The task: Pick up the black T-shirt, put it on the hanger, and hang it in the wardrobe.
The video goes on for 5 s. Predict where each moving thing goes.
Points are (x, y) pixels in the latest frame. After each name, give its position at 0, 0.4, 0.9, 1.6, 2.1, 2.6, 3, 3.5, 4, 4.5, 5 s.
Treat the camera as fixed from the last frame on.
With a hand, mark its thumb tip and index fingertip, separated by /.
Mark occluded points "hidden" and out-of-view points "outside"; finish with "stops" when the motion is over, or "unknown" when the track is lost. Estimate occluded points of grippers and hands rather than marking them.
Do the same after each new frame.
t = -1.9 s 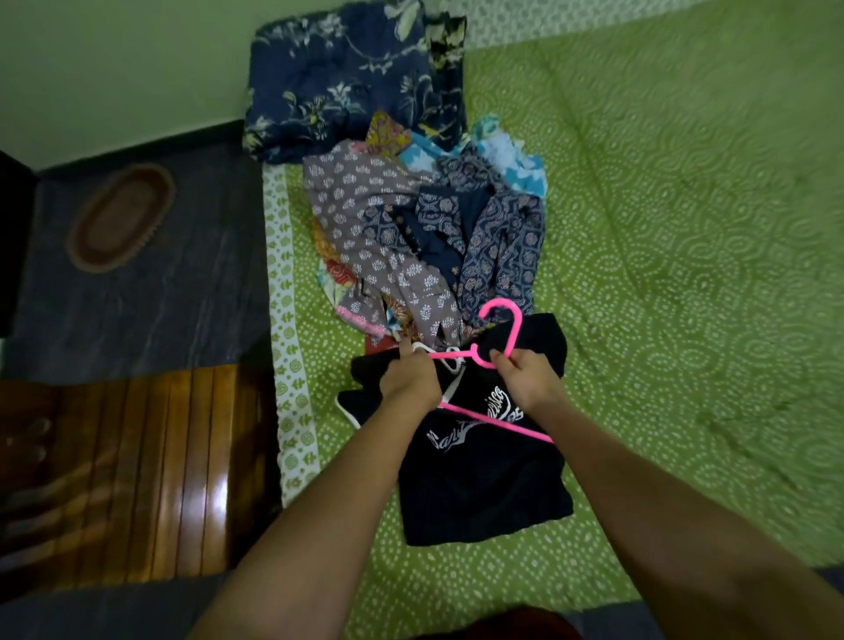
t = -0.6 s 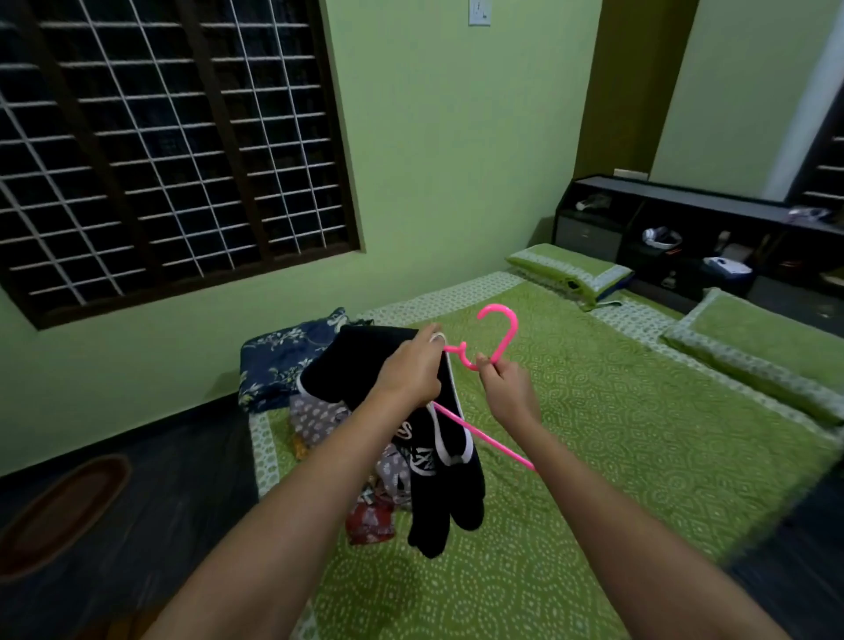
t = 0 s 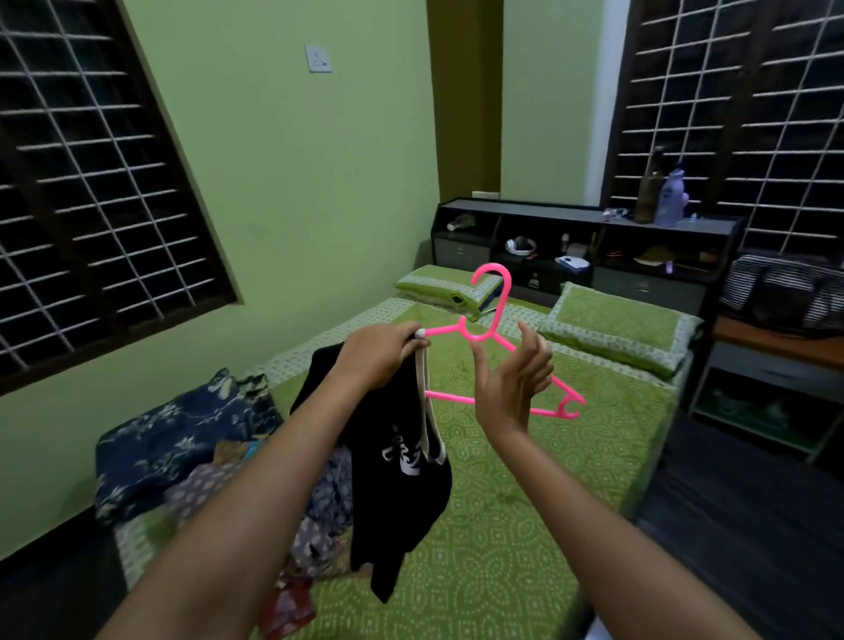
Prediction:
black T-shirt with white lettering: (389, 449) (521, 411) (636, 377) (749, 321) (837, 288) outside outside outside outside outside outside
pink plastic hanger: (480, 346) (590, 309) (674, 287) (767, 279) outside outside outside outside outside outside outside
left hand: (433, 337)/(419, 341) (561, 292)/(544, 300) (659, 275)/(645, 282) (739, 251)/(720, 258) (824, 224)/(809, 231) outside outside outside outside outside outside
right hand: (478, 345)/(514, 332) (546, 328)/(545, 332) (701, 423)/(709, 415) outside outside outside outside outside outside outside outside

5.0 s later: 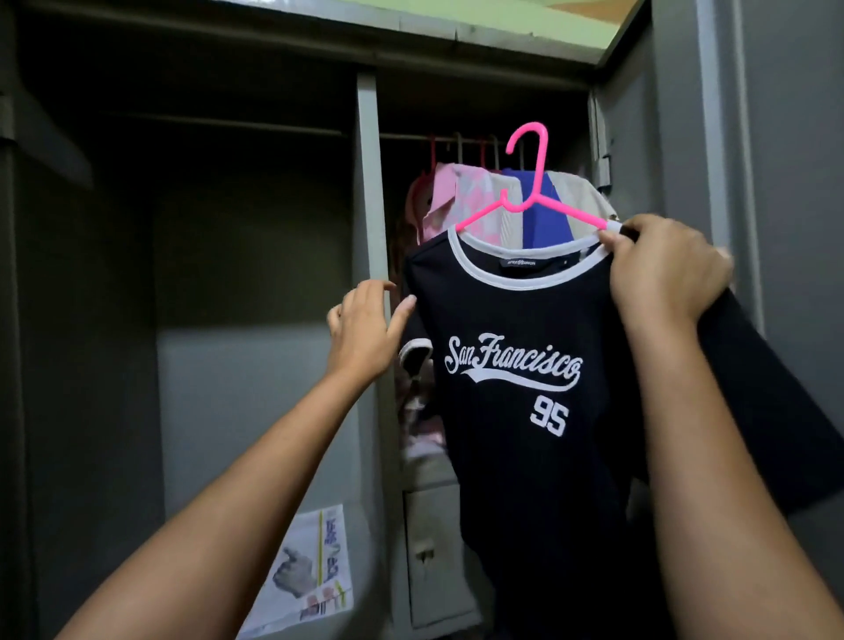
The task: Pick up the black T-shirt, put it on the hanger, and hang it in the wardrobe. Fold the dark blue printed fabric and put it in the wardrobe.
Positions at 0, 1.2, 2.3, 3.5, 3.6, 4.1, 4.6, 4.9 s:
black T-shirt with white lettering: (534, 422) (430, 303) (419, 285) hidden hidden hidden hidden hidden
pink plastic hanger: (527, 211) (419, 187) (401, 163) hidden hidden hidden hidden hidden
left hand: (410, 293)/(392, 281) (410, 227)/(382, 183) (399, 414)/(395, 415) unknown
right hand: (607, 220)/(621, 223) (448, 177)/(453, 168) (528, 478)/(575, 480) unknown

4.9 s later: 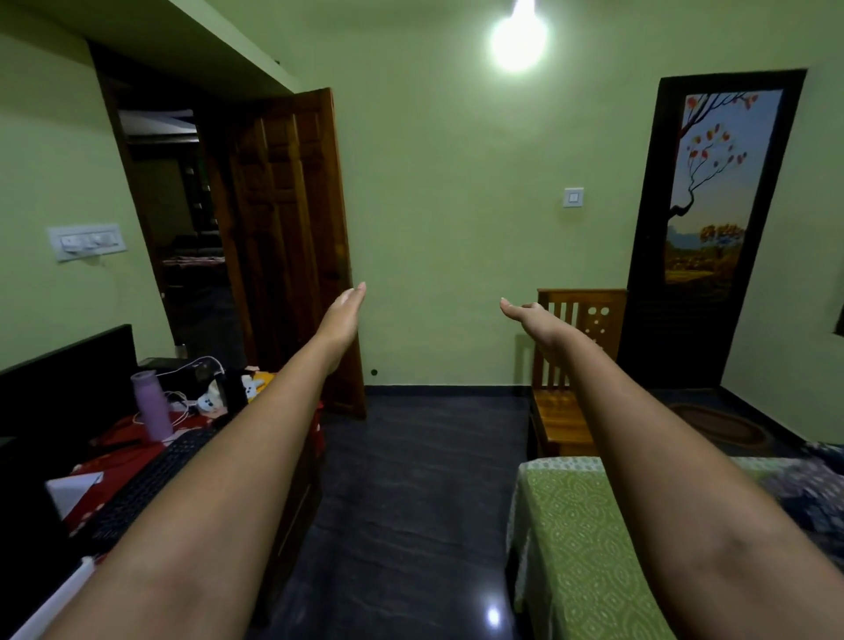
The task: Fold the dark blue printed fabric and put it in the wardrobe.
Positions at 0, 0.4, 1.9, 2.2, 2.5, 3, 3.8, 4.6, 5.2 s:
dark blue printed garment: (818, 517) (818, 517) (818, 517) (818, 517) (818, 517) (826, 533) (782, 492) (678, 365) (630, 367)
left hand: (362, 282)/(356, 286) (409, 231)/(402, 234) (677, 243)/(690, 247) (742, 273)/(752, 279) (775, 382)/(776, 390) (785, 520)/(805, 505) (732, 463)/(731, 468) (693, 319)/(678, 333) (656, 310)/(661, 330)
right hand: (499, 298)/(525, 307) (487, 241)/(506, 251) (760, 278)/(805, 304) (836, 326)/outside (842, 436)/outside (798, 564)/(828, 596) (764, 534)/(798, 542) (718, 309)/(718, 324) (670, 338)/(690, 363)

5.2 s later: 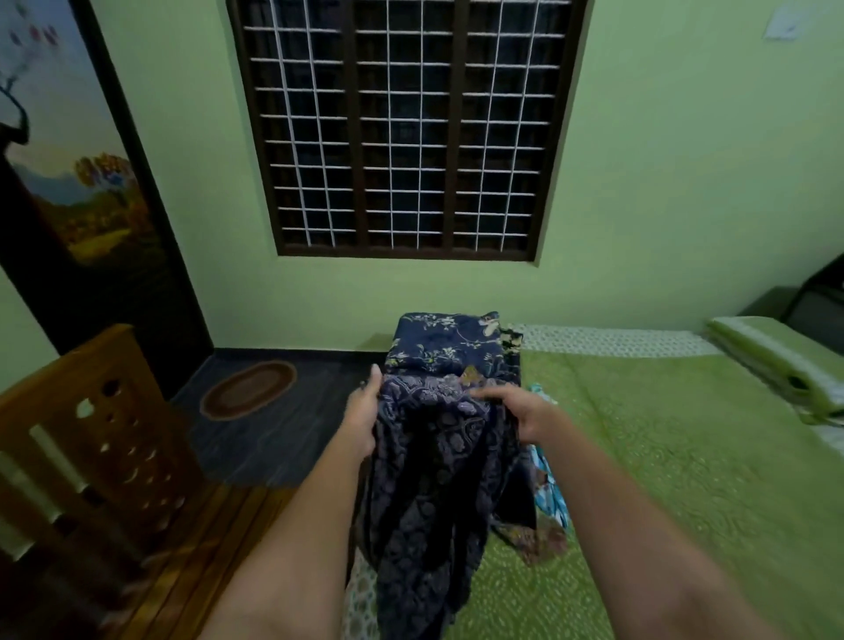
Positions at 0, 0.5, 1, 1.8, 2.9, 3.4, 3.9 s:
dark blue printed garment: (433, 488) (463, 488) (537, 403) (534, 420) (599, 314) (713, 299) (680, 322)
left hand: (384, 364)/(395, 388) (389, 348)/(380, 372) (423, 272)/(418, 293) (472, 357)/(447, 363) (422, 152)/(421, 160) (699, 141)/(706, 136) (679, 170)/(682, 164)

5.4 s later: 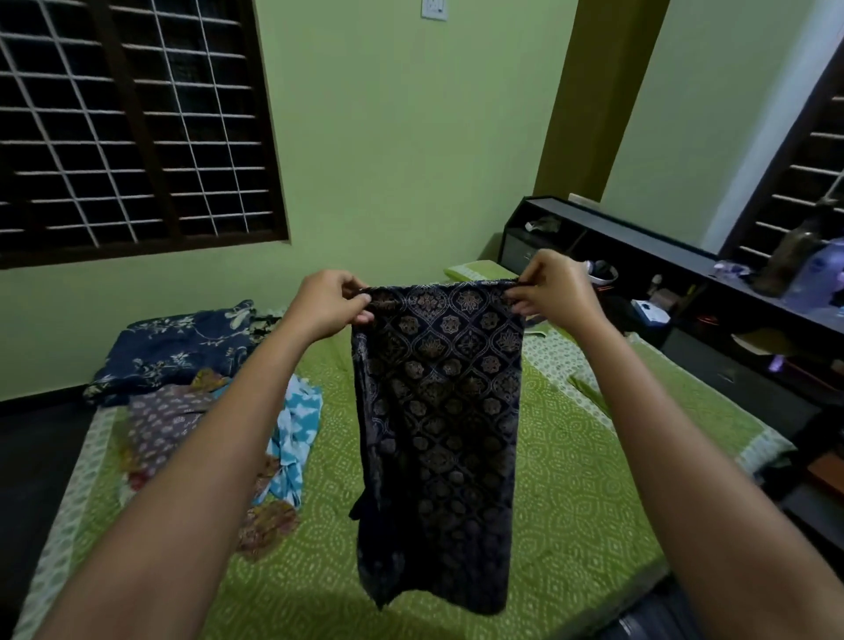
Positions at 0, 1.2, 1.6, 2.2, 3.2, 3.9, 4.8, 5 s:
dark blue printed garment: (438, 442) (427, 426) (426, 436) (438, 500) (437, 483) (437, 494) (427, 482) (423, 480)
left hand: (363, 298)/(365, 291) (405, 523)/(410, 505) (401, 525)/(414, 520) (445, 545)/(443, 547) (410, 405)/(393, 402) (391, 446)/(384, 457) (326, 487)/(318, 504) (320, 481)/(313, 499)
right hand: (513, 293)/(524, 282) (485, 495)/(481, 493) (473, 522)/(469, 522) (462, 535)/(461, 541) (440, 413)/(448, 404) (431, 473)/(438, 473) (365, 528)/(375, 505) (367, 528)/(364, 497)

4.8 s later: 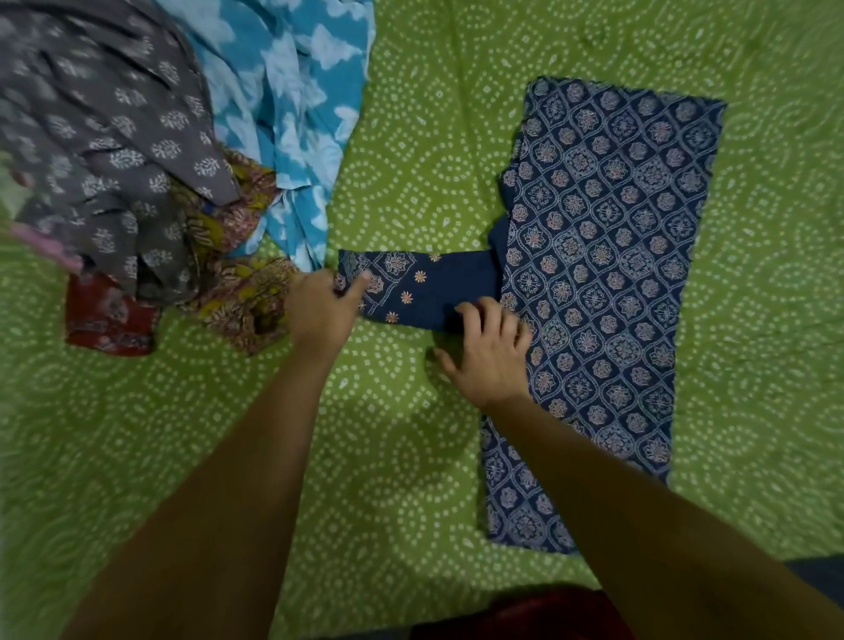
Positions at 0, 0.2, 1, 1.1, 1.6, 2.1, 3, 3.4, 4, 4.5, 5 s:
left hand: (367, 267)/(350, 298) (353, 253)/(337, 294) (515, 235)/(495, 223) (504, 229)/(490, 224) (458, 197)/(450, 222) (371, 247)/(359, 271) (367, 310)/(340, 308) (625, 353)/(616, 311) (556, 348)/(511, 294) (571, 279)/(515, 273) (523, 285)/(534, 252)
right hand: (440, 350)/(464, 309) (444, 343)/(445, 293) (527, 275)/(539, 265) (528, 279)/(540, 270) (497, 283)/(508, 272) (462, 325)/(480, 287) (511, 307)/(523, 311) (647, 303)/(594, 306) (621, 349)/(621, 355) (624, 342)/(626, 350) (651, 371)/(669, 350)

